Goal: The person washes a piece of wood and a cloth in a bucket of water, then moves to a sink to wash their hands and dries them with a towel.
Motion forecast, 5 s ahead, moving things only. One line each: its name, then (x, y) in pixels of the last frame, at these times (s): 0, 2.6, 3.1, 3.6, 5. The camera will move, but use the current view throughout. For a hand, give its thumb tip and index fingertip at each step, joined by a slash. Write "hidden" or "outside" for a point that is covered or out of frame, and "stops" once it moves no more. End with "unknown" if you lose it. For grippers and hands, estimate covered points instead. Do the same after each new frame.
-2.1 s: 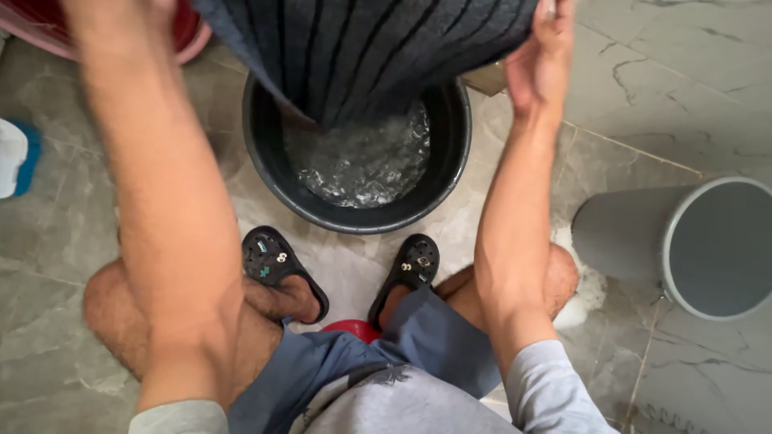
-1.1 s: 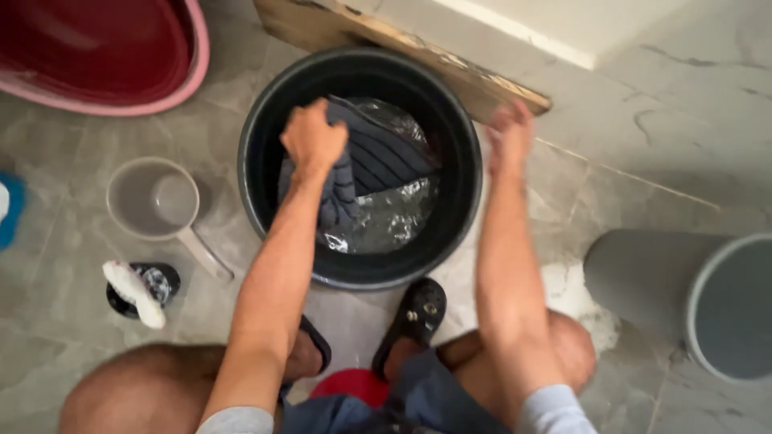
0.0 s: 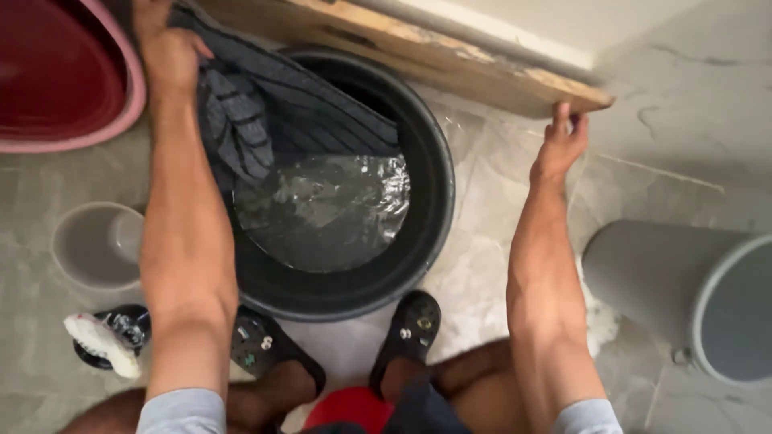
dark gray striped mat: (271, 108) (360, 140) (342, 164) (344, 161) (323, 150)
wooden plank: (392, 51) (373, 206) stops
left hand: (188, 36)/outside (155, 92)/(143, 83) (236, 178)/(243, 185) (197, 147)/(205, 153) (324, 201)/(324, 219)
right hand: (563, 106)/(568, 101) (525, 109)/(521, 96) (477, 153)/(494, 119) (522, 121)/(521, 112) (498, 160)/(499, 142)

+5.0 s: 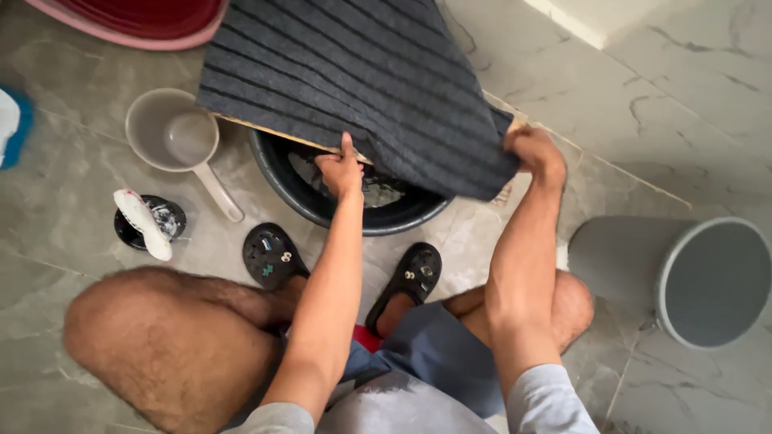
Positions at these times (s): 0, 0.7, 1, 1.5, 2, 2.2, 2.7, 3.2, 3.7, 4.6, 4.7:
dark gray striped mat: (356, 90) (340, 69) (340, 76) (401, 69) (544, 0) (375, 74) (369, 80) outside (396, 121) (383, 119) (386, 122)
left hand: (348, 136)/(340, 156) (337, 128)/(335, 145) (331, 139)/(329, 149) (313, 98)/(293, 97) outside (280, 50)/(261, 38) (277, 82)/(270, 86) outside (315, 121)/(293, 116) (319, 51)/(303, 33) (324, 54)/(313, 27)
right hand: (507, 142)/(510, 128) (404, 6)/outside (417, 5)/outside outside (678, 85)/(731, 57) (508, 136)/(521, 116) (456, 141)/(465, 147) (617, 29)/(618, 37) (486, 149)/(495, 145) (473, 114)/(484, 123) (481, 113)/(485, 122)

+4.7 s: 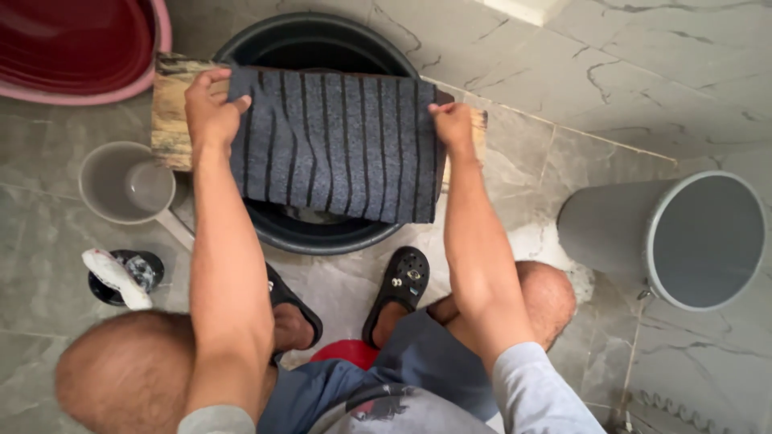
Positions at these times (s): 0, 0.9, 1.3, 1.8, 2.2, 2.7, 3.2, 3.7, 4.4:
dark gray striped mat: (334, 142) (349, 141) (316, 127) (302, 147) (310, 143) (343, 131) (364, 127) (375, 128) (357, 146)
left hand: (247, 100)/(230, 76) (327, 146)/(318, 139) (301, 131)/(316, 131) (264, 173)/(253, 160) (286, 182)/(262, 178) (369, 182)/(363, 180) (315, 121)/(285, 114) (270, 68)/(245, 45) (275, 169)/(289, 160)
right hand: (432, 105)/(440, 113) (435, 176)/(437, 176) (341, 165)/(342, 137) (339, 177)/(349, 158) (351, 153)/(353, 138) (407, 148)/(373, 142) (414, 149)/(443, 130) (441, 99)/(448, 100) (444, 149)/(435, 149)

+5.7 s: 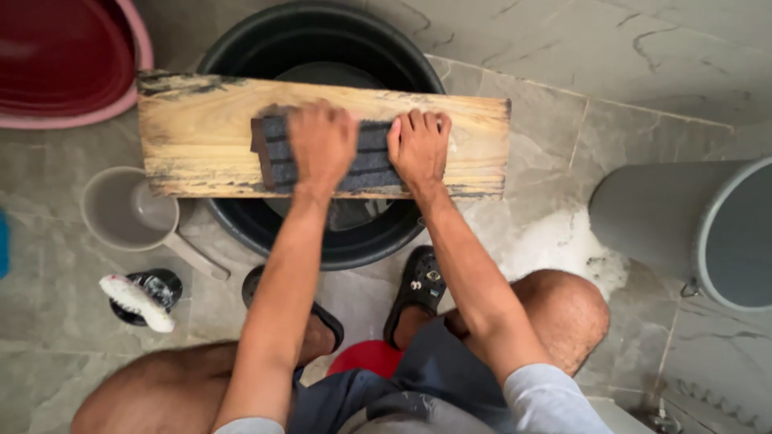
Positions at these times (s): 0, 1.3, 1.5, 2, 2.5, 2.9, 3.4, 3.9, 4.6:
dark gray striped mat: (358, 153) (357, 155) (356, 158) (354, 152) (225, 195) (127, 298) (15, 224) outside outside
red plastic basin: (51, 51) (51, 51) (51, 51) (51, 51) (51, 51) (51, 51) (51, 51) outside outside
left hand: (348, 116)/(337, 119) (323, 130)/(301, 127) (310, 124)/(299, 135) (296, 110)/(292, 131) (150, 188)/(98, 177) (108, 336)/(54, 335) (44, 282)/outside outside outside
right hand: (394, 123)/(398, 123) (408, 124)/(415, 125) (414, 125)/(416, 133) (415, 119)/(416, 124) (315, 182)/(305, 143) (178, 280)/(163, 244) (42, 153)/(7, 101) outside outside

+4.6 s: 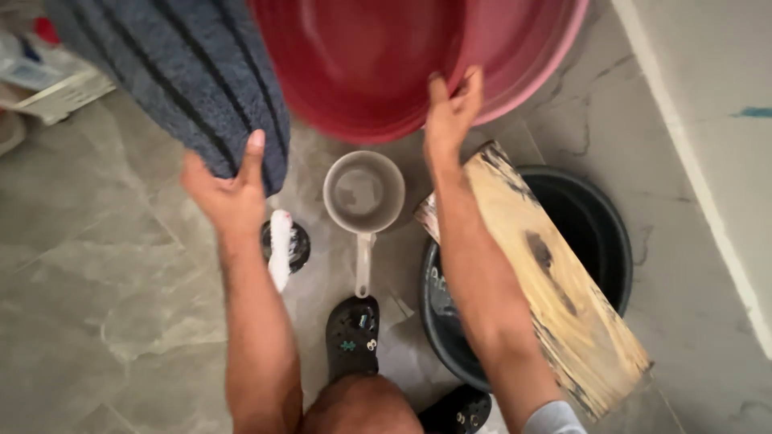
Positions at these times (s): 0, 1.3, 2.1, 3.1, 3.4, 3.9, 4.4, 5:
dark gray striped mat: (193, 72) (192, 264) (191, 309) (211, 260) (200, 279) (137, 287) (25, 231) (111, 238)
red plastic basin: (362, 48) outside stops
left hand: (256, 134)/(222, 122) (165, 262)/(187, 257) (188, 319)/(181, 315) (93, 290)/(87, 296) (124, 296)/(93, 305) outside outside (3, 321)/outside
right hand: (433, 75)/(454, 63) (248, 265)/(265, 256) (226, 288)/(227, 253) (310, 203)/(305, 190) (256, 242)/(254, 220) (217, 284)/(220, 255) (140, 171)/(129, 148) (265, 212)/(263, 214)

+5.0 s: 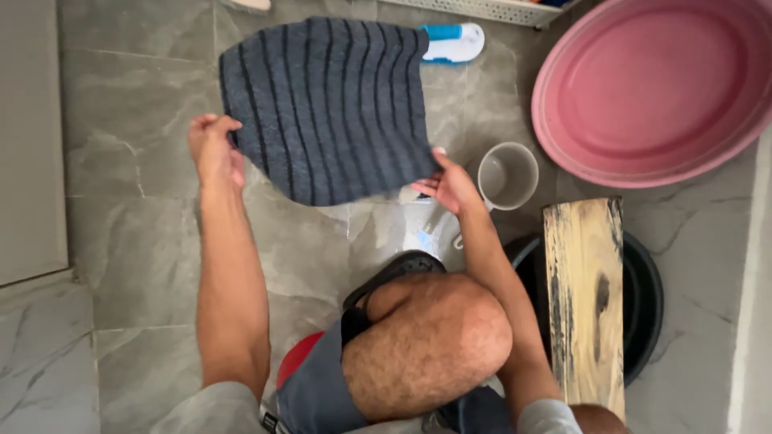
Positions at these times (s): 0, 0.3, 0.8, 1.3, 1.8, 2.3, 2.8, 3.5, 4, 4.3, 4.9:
dark gray striped mat: (328, 111) (335, 128) (341, 126) (353, 95) (353, 95) (346, 137) (533, 174) stops
wooden plank: (586, 311) (586, 311) (586, 311) (586, 311) (586, 311) (586, 311) (586, 311) (639, 370) (654, 381) (650, 361) (648, 339)
left hand: (238, 123)/(216, 111) (250, 111)/(222, 108) (254, 87)/(253, 90) (228, 37)/(205, 32) (228, 139)/(209, 141) (274, 180)/(264, 179) (336, 164)/(312, 143) (547, 273)/(518, 267) (566, 277)/(559, 276) (596, 283)/(591, 278) (574, 234)/(563, 234)
right hand: (435, 152)/(422, 157) (418, 137)/(439, 119) (405, 103)/(439, 94) (510, 48)/(493, 56) (478, 130)/(481, 144) (428, 190)/(442, 177) (474, 216)/(478, 207) outside outside outside outside

